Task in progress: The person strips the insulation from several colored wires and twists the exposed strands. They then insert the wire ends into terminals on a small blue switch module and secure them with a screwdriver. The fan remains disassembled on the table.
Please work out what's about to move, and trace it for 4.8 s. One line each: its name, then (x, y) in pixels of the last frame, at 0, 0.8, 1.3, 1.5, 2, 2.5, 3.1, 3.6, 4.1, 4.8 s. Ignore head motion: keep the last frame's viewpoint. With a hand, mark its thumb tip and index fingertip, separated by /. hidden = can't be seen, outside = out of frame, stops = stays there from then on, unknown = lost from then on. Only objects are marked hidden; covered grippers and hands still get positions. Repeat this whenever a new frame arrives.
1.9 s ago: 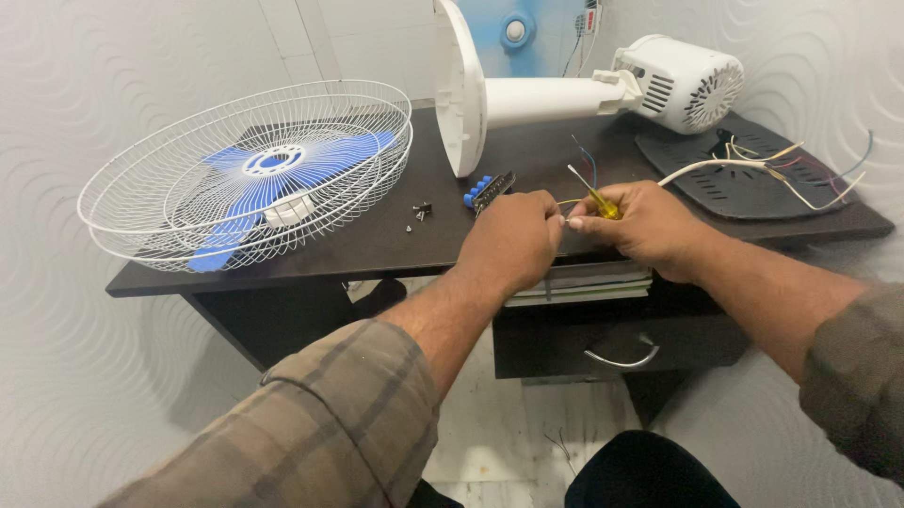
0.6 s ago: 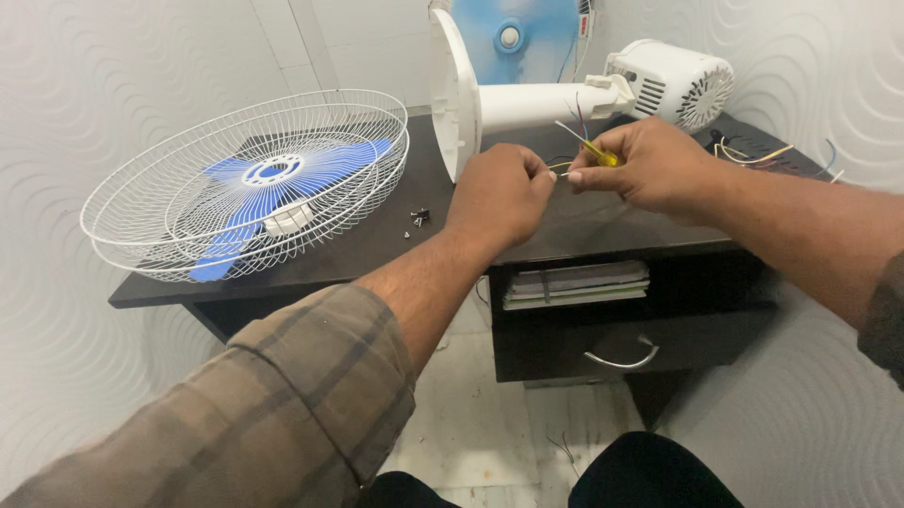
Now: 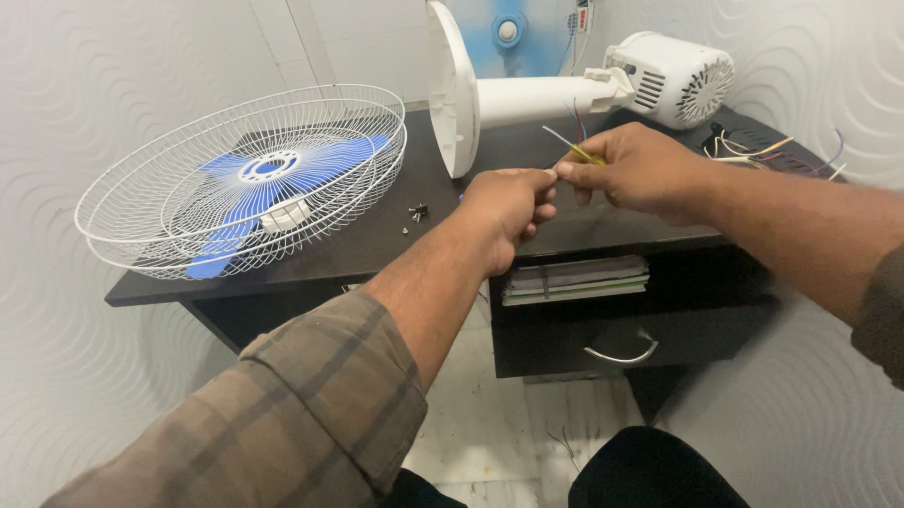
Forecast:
yellow-handled screwdriver: (582, 152) (571, 156) (616, 210) (610, 203) (618, 205) stops
white cable with colored wires: (723, 159) (716, 155) (678, 166) (697, 163) (615, 187) (564, 169) (561, 160) (559, 161) (604, 187) (726, 156)
left hand: (551, 176)/(556, 184) (540, 174)/(542, 186) (536, 171)/(544, 175) (540, 175)/(545, 179) (549, 176)/(547, 181) (549, 175)/(552, 183) (561, 170)/(547, 162) (544, 160)/(533, 172) (558, 164)/(557, 195) (540, 182)/(544, 189)
right hand: (561, 171)/(556, 188) (554, 177)/(566, 163) (607, 218)/(607, 211) (610, 215)/(611, 210) (572, 177)/(560, 169) (570, 175)/(569, 164) (563, 176)/(566, 162) (558, 174)/(561, 160) (569, 173)/(562, 166) (571, 177)/(574, 168)

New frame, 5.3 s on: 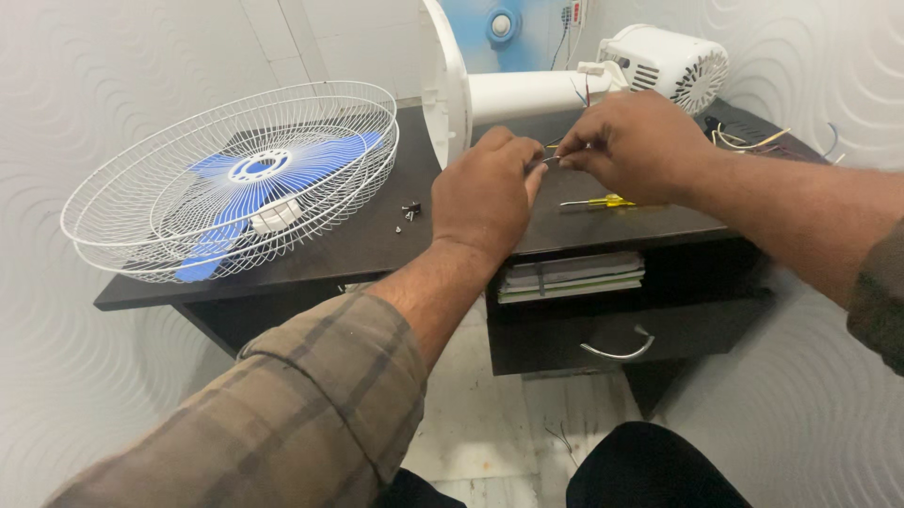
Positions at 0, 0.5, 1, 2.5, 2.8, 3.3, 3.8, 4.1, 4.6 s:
left hand: (544, 170)/(539, 156) (545, 160)/(549, 173) (544, 177)/(531, 152) (562, 161)/(558, 173) (567, 171)/(546, 178) (549, 164)/(547, 176) (560, 166)/(555, 183) (550, 157)/(555, 166) (549, 176)/(535, 177)

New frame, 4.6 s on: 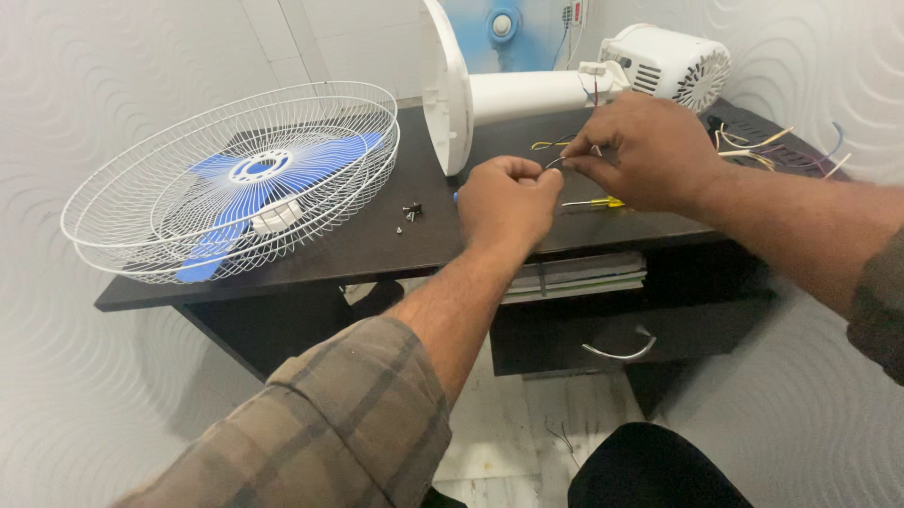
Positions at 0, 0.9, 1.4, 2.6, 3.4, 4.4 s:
left hand: (554, 175)/(539, 176) (553, 182)/(542, 170) (559, 174)/(551, 150) (538, 155)/(532, 165) (553, 165)/(555, 175) (557, 173)/(552, 179)

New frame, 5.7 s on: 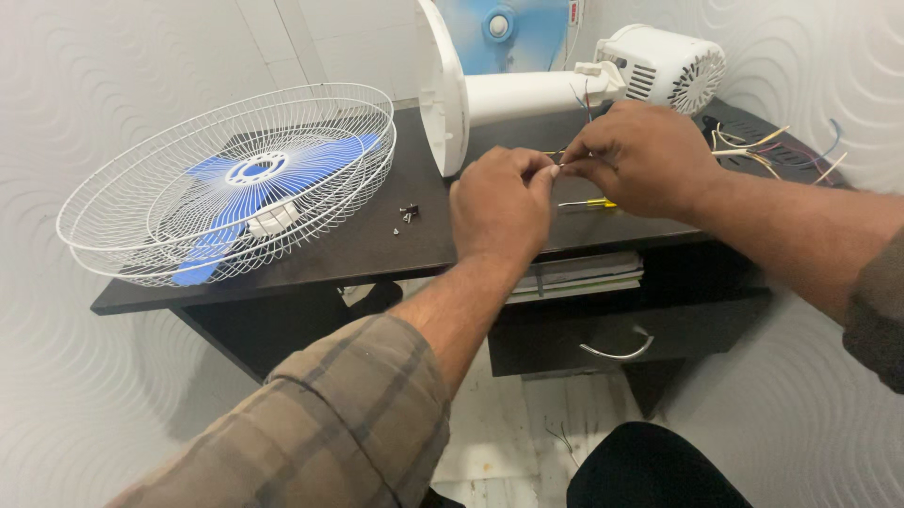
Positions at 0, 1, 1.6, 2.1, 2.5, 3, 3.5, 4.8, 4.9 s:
white cable with colored wires: (718, 152) (711, 155) (696, 154) (667, 156) stops
left hand: (554, 168)/(547, 168) (538, 167)/(545, 179) (535, 189)/(536, 208) (528, 204)/(528, 215) (526, 209)/(524, 221) (537, 200)/(536, 207) (526, 209)/(528, 220) (529, 207)/(527, 205) (529, 206)/(528, 209)
right hand: (568, 172)/(576, 162) (559, 176)/(567, 166) (561, 195)/(567, 185) (556, 214)/(550, 189) (553, 213)/(544, 209) (550, 205)/(543, 206) stops

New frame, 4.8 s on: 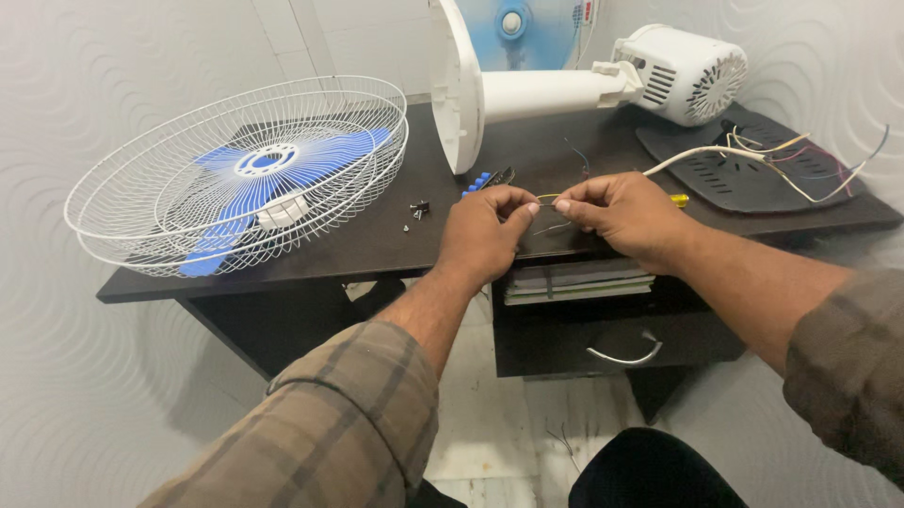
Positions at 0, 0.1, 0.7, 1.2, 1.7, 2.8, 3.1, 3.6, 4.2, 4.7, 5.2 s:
left hand: (536, 209)/(535, 207) (537, 208)/(535, 210) (537, 199)/(534, 212) (541, 195)/(544, 204) (524, 197)/(520, 177) (535, 191)/(529, 207) (532, 178)/(525, 208) (549, 202)/(544, 211) (533, 198)/(539, 216) (548, 201)/(547, 216) (530, 232)/(537, 210)

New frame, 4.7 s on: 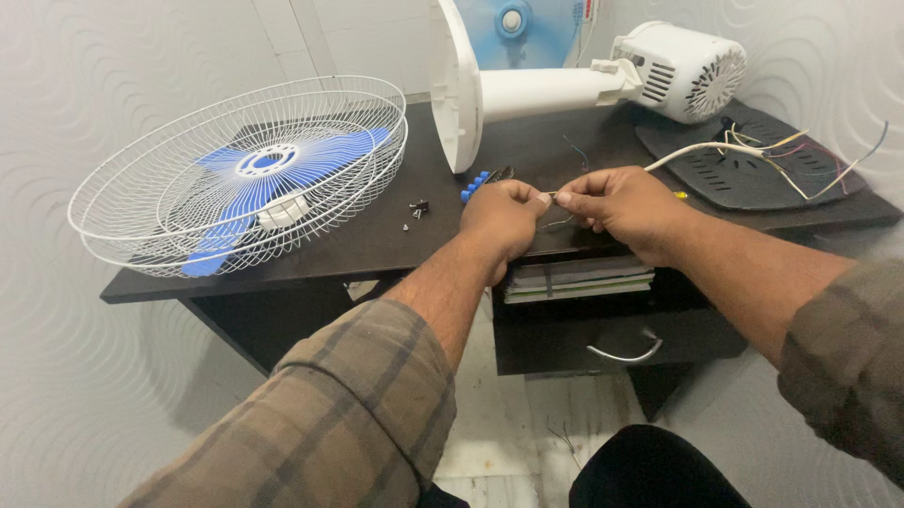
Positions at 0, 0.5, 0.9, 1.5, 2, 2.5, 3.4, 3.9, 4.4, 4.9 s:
left hand: (546, 198)/(546, 214) (529, 230)/(535, 208) (516, 152)/(534, 211) (532, 194)/(536, 217) (518, 198)/(521, 219) (547, 201)/(543, 214) (530, 168)/(537, 217) (542, 192)/(549, 208) (512, 164)/(527, 219) (543, 198)/(544, 212)

